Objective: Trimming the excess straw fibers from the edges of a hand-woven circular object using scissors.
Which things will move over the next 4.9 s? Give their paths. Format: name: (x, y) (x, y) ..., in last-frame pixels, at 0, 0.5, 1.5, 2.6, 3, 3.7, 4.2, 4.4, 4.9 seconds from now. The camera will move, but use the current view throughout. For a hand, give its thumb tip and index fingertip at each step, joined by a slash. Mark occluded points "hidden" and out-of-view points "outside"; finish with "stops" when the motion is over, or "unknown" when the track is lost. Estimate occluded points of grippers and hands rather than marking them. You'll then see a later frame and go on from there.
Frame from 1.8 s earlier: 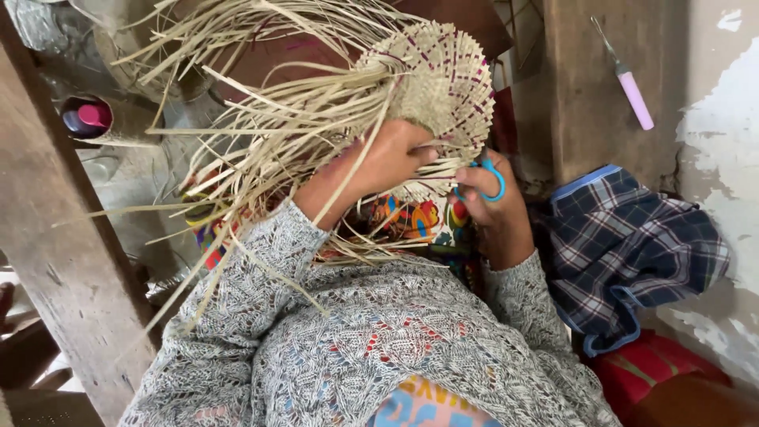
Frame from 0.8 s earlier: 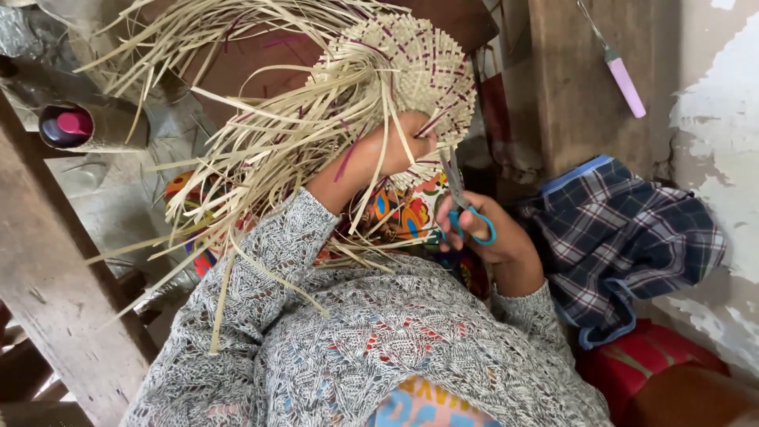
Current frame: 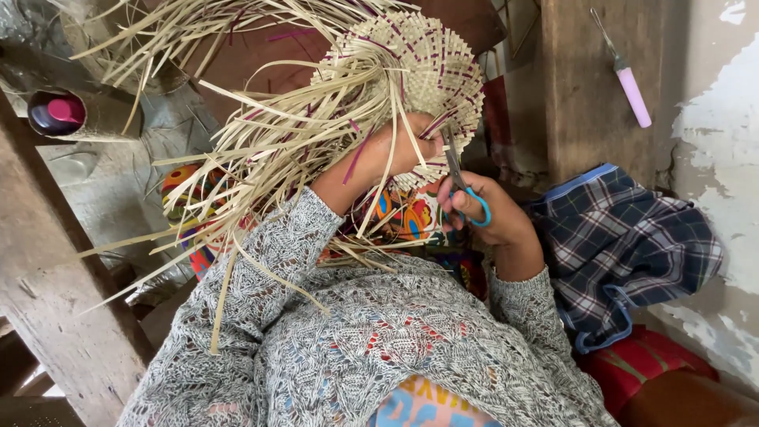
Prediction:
blue-handled scissors: (459, 185) (473, 160) (480, 202) (459, 183) (462, 186) (476, 160) (476, 162) (485, 169) (460, 213)
left hand: (439, 146)/(439, 143) (433, 133)/(436, 131) (446, 155)/(438, 144) (453, 153)/(440, 150) (454, 154)/(443, 151) (435, 156)/(421, 160) (445, 154)/(435, 159) (448, 148)/(439, 152) (439, 155)/(431, 156)
right hand: (451, 194)/(439, 198) (444, 165)/(458, 161) (458, 216)/(454, 201) (452, 197)/(435, 196) (449, 194)/(444, 198) (446, 168)/(459, 169) (448, 170)/(461, 169) (450, 178)/(463, 168) (463, 228)/(439, 225)

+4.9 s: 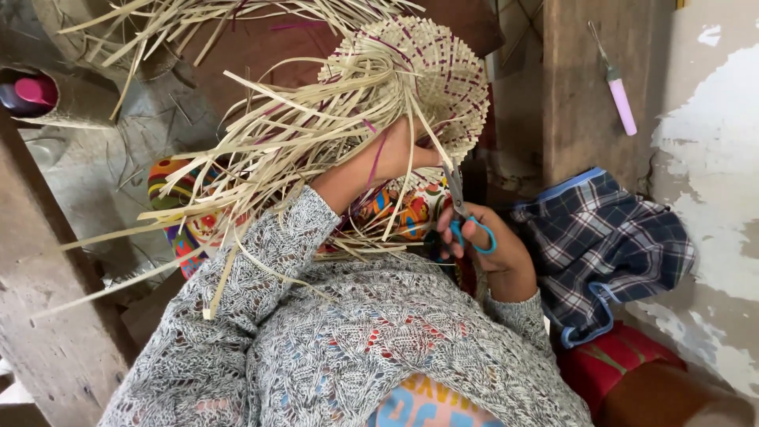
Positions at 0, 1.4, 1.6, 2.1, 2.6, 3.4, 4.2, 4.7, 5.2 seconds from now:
blue-handled scissors: (460, 211) (492, 170) (497, 173) (495, 168) (481, 209) (457, 205) (484, 193) (482, 172) (486, 177)
left hand: (443, 154)/(435, 155) (442, 171)/(430, 170) (442, 172)/(430, 171) (440, 177)/(429, 175) (438, 172)/(428, 170) (441, 171)/(436, 169) (449, 164)/(440, 156) (453, 181)/(442, 169) (447, 171)/(439, 165)
right hand: (465, 226)/(437, 224) (462, 172)/(471, 164) (463, 178)/(469, 168) (466, 167)/(474, 161) (461, 224)/(458, 213) (458, 214)/(432, 215) (447, 191)/(460, 188) (449, 179)/(459, 175) (450, 181)/(462, 174)

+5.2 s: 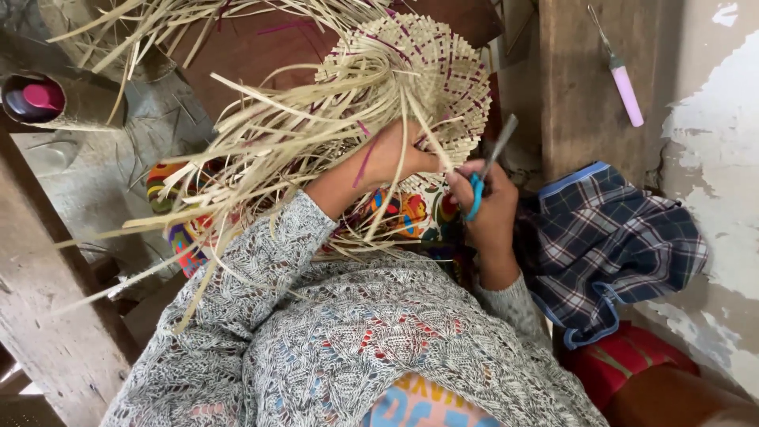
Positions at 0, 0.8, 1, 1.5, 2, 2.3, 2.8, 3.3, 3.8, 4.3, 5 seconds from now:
blue-handled scissors: (484, 173) (452, 204) (451, 202) (452, 200) (453, 204) (460, 219) (460, 226) (466, 223) (460, 215) (453, 202) (480, 200)
left hand: (442, 169)/(434, 163) (438, 167)/(431, 163) (438, 166)/(432, 162) (440, 167)/(430, 160) (441, 151)/(424, 151) (429, 158)/(429, 152) (435, 181)/(434, 171) (438, 167)/(434, 154) (440, 165)/(433, 153) (440, 167)/(426, 149) (435, 167)/(425, 154)
right hand: (447, 179)/(460, 171) (448, 215)/(426, 214) (444, 209)/(426, 209) (451, 208)/(427, 208) (440, 214)/(434, 215) (447, 237)/(442, 233) (456, 247)/(443, 242) (475, 241)/(443, 242) (471, 226)/(438, 232) (454, 212)/(429, 212) (441, 204)/(454, 200)

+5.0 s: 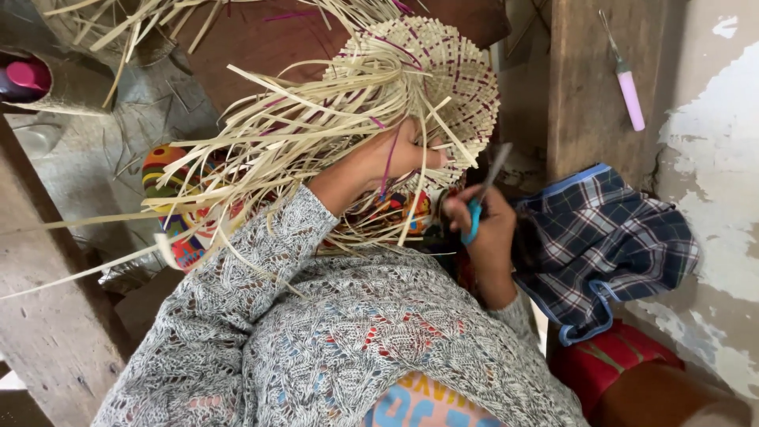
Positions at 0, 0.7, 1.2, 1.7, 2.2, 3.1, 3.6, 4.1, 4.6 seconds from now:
blue-handled scissors: (480, 198) (491, 166) (489, 174) (457, 206) (457, 193) (480, 153) (480, 167) (486, 171) (486, 173)
round woven straw piece: (422, 100) (432, 91) (424, 87) (418, 87) (421, 85) (424, 86) (417, 128) stops
bunch of trimmed straw strands: hidden hidden hidden hidden hidden (315, 129) (291, 66) outside outside
left hand: (438, 163)/(427, 151) (442, 160)/(440, 156) (447, 159)/(437, 154) (448, 152)/(440, 148) (444, 155)/(440, 146) (454, 162)/(450, 158) unknown
right hand: (442, 200)/(455, 197) (458, 168)/(469, 166) (453, 180)/(462, 171) (453, 220)/(433, 215) (454, 204)/(432, 202) (456, 154)/(471, 154) (456, 172)/(465, 166) (458, 179)/(468, 176) (466, 177)/(471, 164)

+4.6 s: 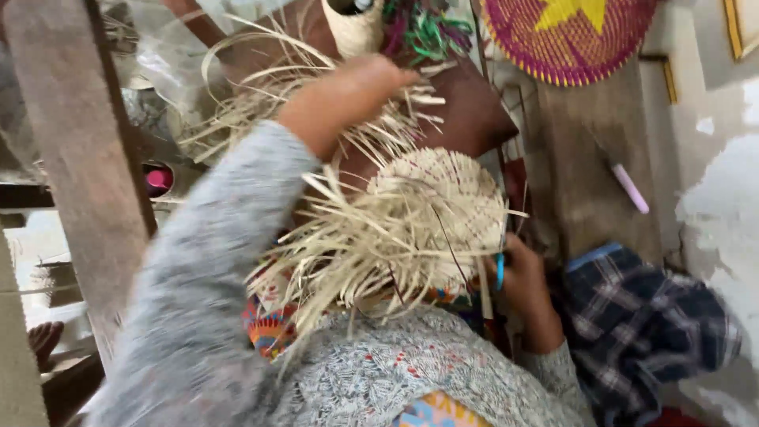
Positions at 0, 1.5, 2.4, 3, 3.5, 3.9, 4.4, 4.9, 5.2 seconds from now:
blue-handled scissors: (502, 251) (484, 252) (496, 234) (486, 241) (492, 241) (483, 306) (478, 291) (478, 283) (477, 281)
round woven straw piece: (441, 216) (421, 217) (429, 233) (414, 211) (416, 210) (421, 208) (427, 207) (432, 204) (432, 202)
bunch of trimmed straw strands: (296, 83) (325, 170) stops
left hand: (375, 99)/(406, 92) (353, 80)/(372, 42) (368, 275)/(383, 250) (436, 266)/(440, 254) (445, 255)/(445, 254) (454, 252)/(451, 252) (464, 256)/(457, 256) stops
right hand: (483, 256)/(487, 244) (464, 250)/(476, 252) (476, 244)/(480, 233) (466, 254)/(470, 235) (467, 253)/(473, 235) (481, 323)/(458, 306) (480, 302)/(452, 289) (473, 297)/(454, 285) (472, 294)/(456, 286)

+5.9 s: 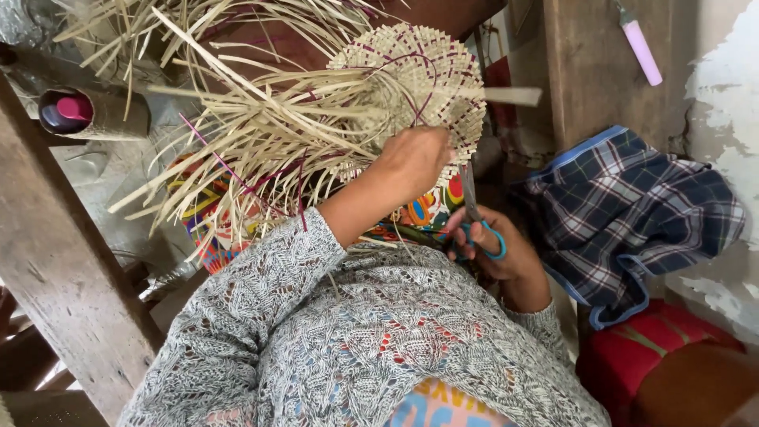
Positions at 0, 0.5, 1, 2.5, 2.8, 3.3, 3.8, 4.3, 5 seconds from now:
blue-handled scissors: (472, 216) (473, 218) (474, 212) (465, 210) (468, 211) (484, 208) (480, 199) (480, 192) (475, 186)
left hand: (446, 163)/(440, 164) (442, 166)/(443, 165) (446, 164)/(445, 163) (435, 163)/(434, 157) (441, 162)/(434, 157) (451, 158)/(448, 150) (454, 157)/(453, 151) (456, 159)/(461, 151) (453, 150)/(459, 145)
right hand: (473, 227)/(448, 226) (474, 228)/(447, 226) (481, 224)/(447, 223) (471, 217)/(437, 215) (477, 222)/(442, 220) (503, 212)/(456, 214) (486, 212)/(452, 205) (476, 209)/(449, 199) (462, 198)/(453, 197)

